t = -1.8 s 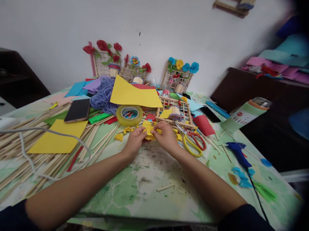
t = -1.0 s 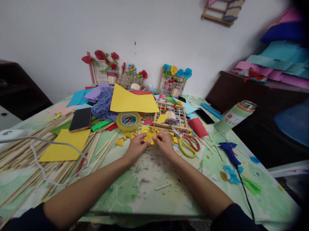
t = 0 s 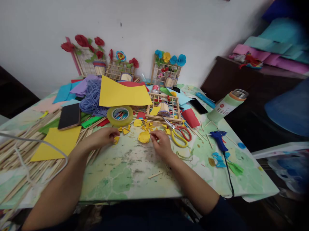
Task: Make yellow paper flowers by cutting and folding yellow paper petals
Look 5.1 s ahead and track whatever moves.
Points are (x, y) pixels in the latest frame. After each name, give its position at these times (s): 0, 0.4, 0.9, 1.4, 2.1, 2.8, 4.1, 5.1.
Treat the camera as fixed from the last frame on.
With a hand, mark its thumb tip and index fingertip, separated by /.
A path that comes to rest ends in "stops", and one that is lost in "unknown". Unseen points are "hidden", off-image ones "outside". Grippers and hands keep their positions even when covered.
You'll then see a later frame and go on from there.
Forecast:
yellow paper petal piece: (116, 139) (140, 137) (144, 139) (146, 142) (144, 147) (140, 144) (138, 138) (138, 137)
left hand: (116, 140)/(120, 137) (141, 138)/(140, 133) (142, 139)/(142, 139) (145, 143)/(143, 148) (144, 141)/(138, 148) (143, 141)/(142, 142) (137, 135)/(139, 137) (141, 138)/(141, 136)
right hand: (151, 136)/(149, 135) (142, 145)/(141, 142) (147, 139)/(150, 146) (149, 138)/(149, 142) (147, 139)/(147, 145) (146, 139)/(146, 135) (142, 135)/(144, 136) (141, 136)/(141, 134)

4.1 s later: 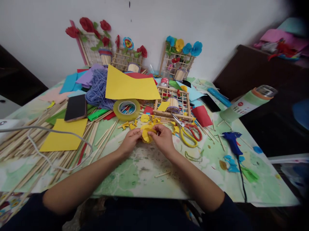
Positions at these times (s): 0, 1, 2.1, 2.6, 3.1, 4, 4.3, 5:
yellow paper flower cutout: (149, 132) (147, 133) (146, 132) (144, 132) (145, 133) (134, 122) (132, 120) (132, 121)
yellow paper petal piece: (146, 135) (146, 135) (145, 133) (144, 130) (145, 133) (134, 120) (131, 119) (131, 120)
left hand: (145, 132)/(147, 134) (148, 136)/(148, 133) (146, 134)/(147, 130) (144, 131)/(145, 128) (145, 131)/(146, 131) (136, 122)/(134, 119) (133, 120)/(131, 117) (134, 121)/(132, 119)
right hand: (150, 132)/(152, 133) (149, 133)/(149, 131) (141, 144)/(146, 125) (145, 139)/(146, 133) (147, 137)/(148, 133) unknown

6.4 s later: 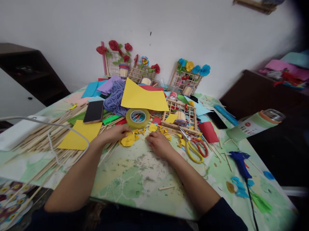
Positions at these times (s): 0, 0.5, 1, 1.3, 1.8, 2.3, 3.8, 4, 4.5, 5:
yellow paper petal piece: (137, 137) (137, 137) (141, 136) (151, 140) (154, 146) (156, 147) (156, 146) (154, 149) (155, 147) (156, 145)
left hand: (128, 136)/(133, 135) (122, 133)/(129, 132) (123, 128)/(131, 125) (151, 138)/(150, 137) (156, 144)/(154, 145) (156, 148)/(155, 147) (159, 151)/(158, 146) (159, 155)/(158, 149) (154, 144)/(153, 147) (152, 141)/(151, 147)
right hand: (151, 143)/(147, 141) (146, 145)/(143, 140) (143, 138)/(142, 140) (153, 139)/(152, 141) (157, 144)/(155, 145) (157, 144)/(157, 147) (156, 144)/(161, 150) (155, 145)/(159, 151) (158, 142)/(161, 149) (158, 145)/(158, 143)

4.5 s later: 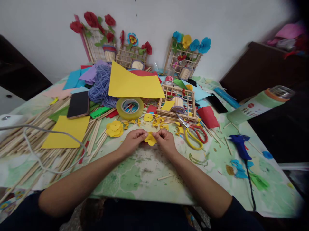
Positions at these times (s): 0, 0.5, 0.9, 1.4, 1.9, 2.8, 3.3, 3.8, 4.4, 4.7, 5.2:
yellow paper petal piece: (151, 139) (151, 136) (150, 137) (149, 137) (150, 128) (152, 125) stops
yellow paper petal piece: (126, 125) (126, 125) (126, 125) (126, 125) (126, 125) (126, 125) (126, 125) (122, 126) (149, 137) (149, 138) (152, 138)
left hand: (149, 135)/(149, 138) (147, 132)/(146, 138) (150, 140)/(151, 135) (150, 137)/(149, 135) (142, 127)/(142, 126) (119, 116)/(119, 116) (124, 121)/(124, 122) (124, 124)/(127, 124) (151, 137)/(149, 133) (150, 136)/(146, 136) (153, 142)/(149, 143)
right hand: (153, 133)/(157, 139) (154, 136)/(154, 133) (153, 136)/(152, 132) (153, 133)/(153, 135) (155, 127)/(155, 131) (162, 129)/(160, 129) (161, 130)/(158, 131) (160, 131)/(158, 131) (151, 137)/(150, 138) (152, 138)/(149, 137) (153, 136)/(153, 137)

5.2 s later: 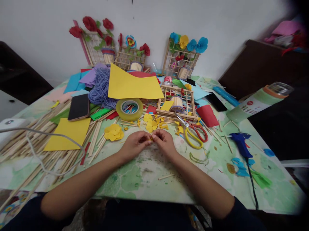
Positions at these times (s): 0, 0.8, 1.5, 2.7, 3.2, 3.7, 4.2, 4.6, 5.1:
left hand: (152, 142)/(149, 143) (150, 135)/(146, 133) (150, 139)/(148, 131) (149, 137)/(148, 132) (150, 138)/(148, 134) (149, 138)/(149, 136) (151, 139)/(150, 136) (152, 139)/(150, 137) (148, 134)/(146, 132)
right hand: (153, 136)/(153, 137) (150, 138)/(155, 140) (156, 131)/(157, 138) (151, 138)/(151, 138) (151, 138)/(151, 138) (152, 138)/(152, 139) (153, 137)/(152, 139) (152, 138)/(151, 140) (190, 129)/(196, 128)

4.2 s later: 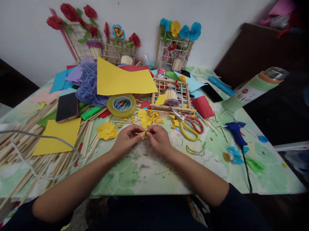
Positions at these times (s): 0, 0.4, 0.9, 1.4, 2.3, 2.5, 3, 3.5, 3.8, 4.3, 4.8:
scissors with yellow and red handles: (185, 122) (185, 122) (184, 120) (184, 116) (161, 135) (161, 135) (161, 135) (161, 135) (161, 135) (182, 118) (186, 118)
left hand: (145, 135)/(144, 132) (146, 135)/(144, 132) (141, 130)/(140, 128) (141, 130)/(140, 128) (142, 133)/(141, 129) (142, 132)/(141, 129) (142, 133)/(140, 129) (142, 132)/(140, 129) (143, 132)/(141, 129) (142, 130)/(141, 127) (141, 127)/(142, 128)
right hand: (147, 133)/(146, 135) (146, 134)/(146, 136) (186, 122)/(191, 120) (182, 122)/(189, 120) (161, 143)/(165, 133) (162, 143)/(165, 134) (161, 144)/(166, 135) (161, 144)/(166, 136) (161, 143)/(167, 137) (180, 124)/(187, 123) (187, 124)/(192, 122)

